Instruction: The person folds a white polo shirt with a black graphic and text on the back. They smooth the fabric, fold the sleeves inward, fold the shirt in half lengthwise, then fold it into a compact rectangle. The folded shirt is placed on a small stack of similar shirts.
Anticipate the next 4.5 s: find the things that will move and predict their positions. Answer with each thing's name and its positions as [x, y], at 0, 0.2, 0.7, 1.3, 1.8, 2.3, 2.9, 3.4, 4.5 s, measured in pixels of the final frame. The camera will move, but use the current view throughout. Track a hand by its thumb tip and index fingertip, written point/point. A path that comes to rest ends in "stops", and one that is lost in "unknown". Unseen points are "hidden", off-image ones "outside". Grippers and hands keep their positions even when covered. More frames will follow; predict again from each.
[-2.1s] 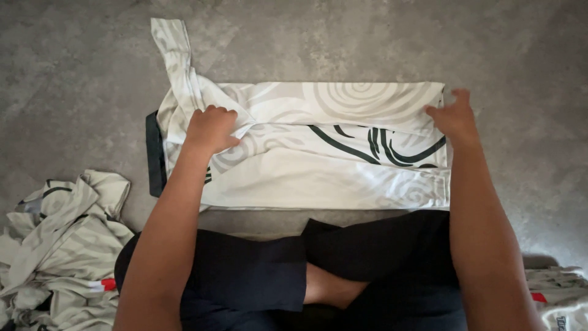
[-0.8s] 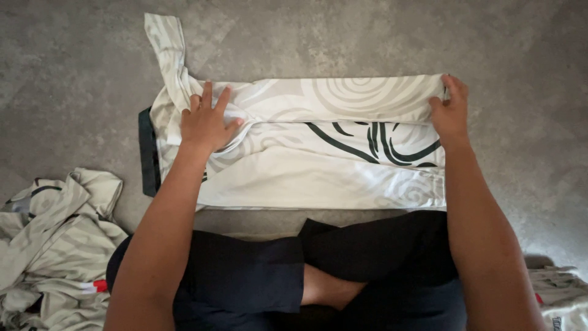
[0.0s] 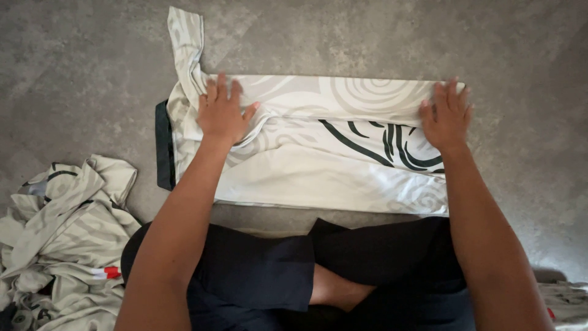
white polo shirt with black collar and print: [312, 143] [313, 144] [314, 142] [314, 146] [313, 147] [308, 157] [309, 152] [307, 149] [311, 146]
left hand: [257, 106]/[235, 85] [273, 117]/[267, 88] [276, 122]/[271, 94] [194, 84]/[182, 82] [191, 71]/[190, 68] [307, 179]/[313, 175] [257, 136]/[255, 123] [242, 117]/[240, 99] [214, 98]/[217, 93]
right hand: [424, 105]/[438, 85] [406, 107]/[419, 82] [423, 120]/[471, 86] [406, 115]/[427, 83] [401, 121]/[423, 88] [338, 174]/[346, 124] [346, 170]/[348, 153] [408, 126]/[410, 115] [435, 113]/[442, 105]

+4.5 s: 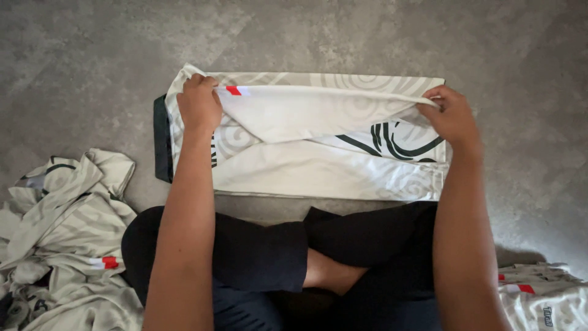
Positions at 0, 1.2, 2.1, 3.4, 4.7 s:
left hand: [212, 92]/[215, 88] [195, 72]/[199, 75] [235, 78]/[236, 69] [299, 118]/[291, 88] [291, 106]/[277, 80]
right hand: [419, 103]/[424, 95] [421, 92]/[427, 76] [419, 91]/[422, 82] [386, 107]/[418, 93] [405, 98]/[428, 85]

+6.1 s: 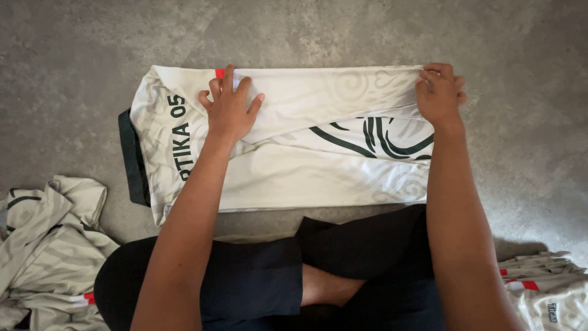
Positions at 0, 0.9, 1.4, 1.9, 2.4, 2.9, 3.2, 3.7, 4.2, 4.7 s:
left hand: [260, 96]/[248, 84] [286, 114]/[276, 85] stops
right hand: [421, 83]/[420, 79] [406, 78]/[430, 65] [366, 91]/[373, 69] [323, 118]/[331, 85] [324, 112]/[328, 82] [370, 82]/[380, 58] [373, 76]/[390, 53] [352, 88]/[356, 62] [336, 94]/[343, 62] [389, 74]/[399, 52]

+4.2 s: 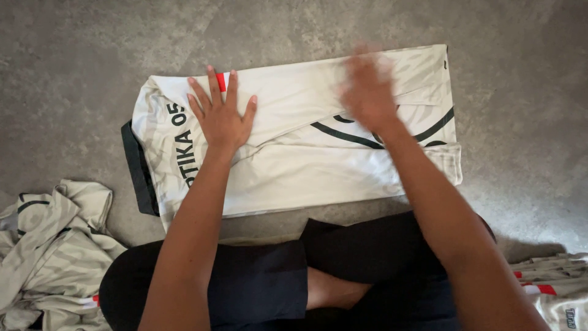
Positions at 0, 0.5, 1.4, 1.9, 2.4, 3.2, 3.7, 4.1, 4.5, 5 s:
white polo shirt with black collar and print: [294, 135] [292, 136] [272, 144] [274, 144] [279, 142] [281, 148] [291, 145] [291, 141] [287, 146] [243, 155]
left hand: [254, 98]/[233, 71] [253, 98]/[232, 70] [234, 107]/[215, 79] [257, 170]/[246, 137] [268, 184]/[257, 155] [290, 170]/[284, 152] [399, 101]/[402, 97] [407, 78]/[419, 79] [400, 78]/[407, 78] [301, 107]/[303, 106]
right hand: [339, 91]/[346, 58] [394, 69]/[405, 45] [419, 65]/[423, 52] [367, 122]/[370, 99] [434, 118]/[444, 115] [422, 166]/[433, 157] [432, 163]/[437, 156] [438, 163]/[443, 164] [432, 163]/[453, 157] [324, 184]/[331, 167]

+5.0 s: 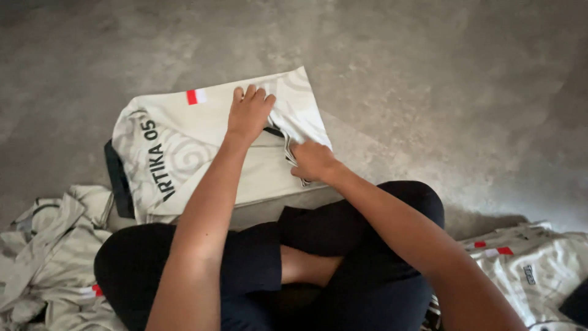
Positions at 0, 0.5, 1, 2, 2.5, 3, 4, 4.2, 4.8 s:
left hand: [266, 105]/[268, 104] [264, 147]/[252, 150] [264, 137]/[254, 144] [250, 135]/[254, 138] [250, 140]/[252, 139] [300, 149]/[275, 122] stops
right hand: [293, 170]/[299, 156] [302, 130]/[302, 127] [290, 119]/[285, 110] [251, 87]/[250, 84] [253, 84]/[251, 79] [272, 109]/[270, 87] [276, 98]/[276, 81] [297, 83]/[302, 66] [274, 102]/[270, 82]

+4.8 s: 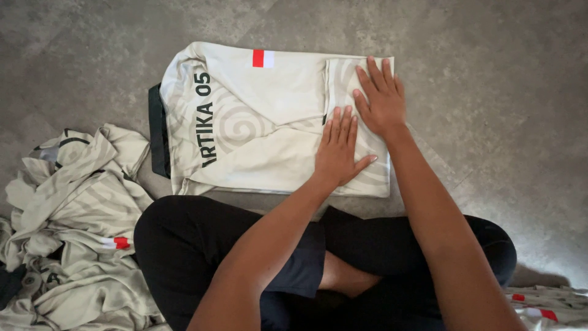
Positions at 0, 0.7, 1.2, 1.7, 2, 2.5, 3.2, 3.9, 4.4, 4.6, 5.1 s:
white polo shirt with black collar and print: [274, 122] [276, 123] [276, 122] [272, 126] [270, 125] [321, 124] [325, 124] [280, 115] [265, 110] [266, 109] [248, 107]
left hand: [376, 155]/[355, 115] [372, 152]/[360, 118] [394, 193]/[380, 176] [387, 185]/[376, 179] [381, 185]/[374, 179] [416, 187]/[410, 187] [400, 182]/[391, 187] [245, 166]/[239, 165] [214, 114]/[182, 101] [215, 123]/[198, 114] [194, 106]/[178, 97]
right hand: [358, 93]/[359, 68] [383, 91]/[387, 73] [391, 109]/[395, 114] [383, 126]/[390, 108] [376, 122]/[379, 103] [437, 111]/[438, 111] [419, 98]/[425, 88] [251, 87]/[259, 72] [242, 101]/[240, 75] [246, 103]/[235, 78] [230, 76]/[221, 66]

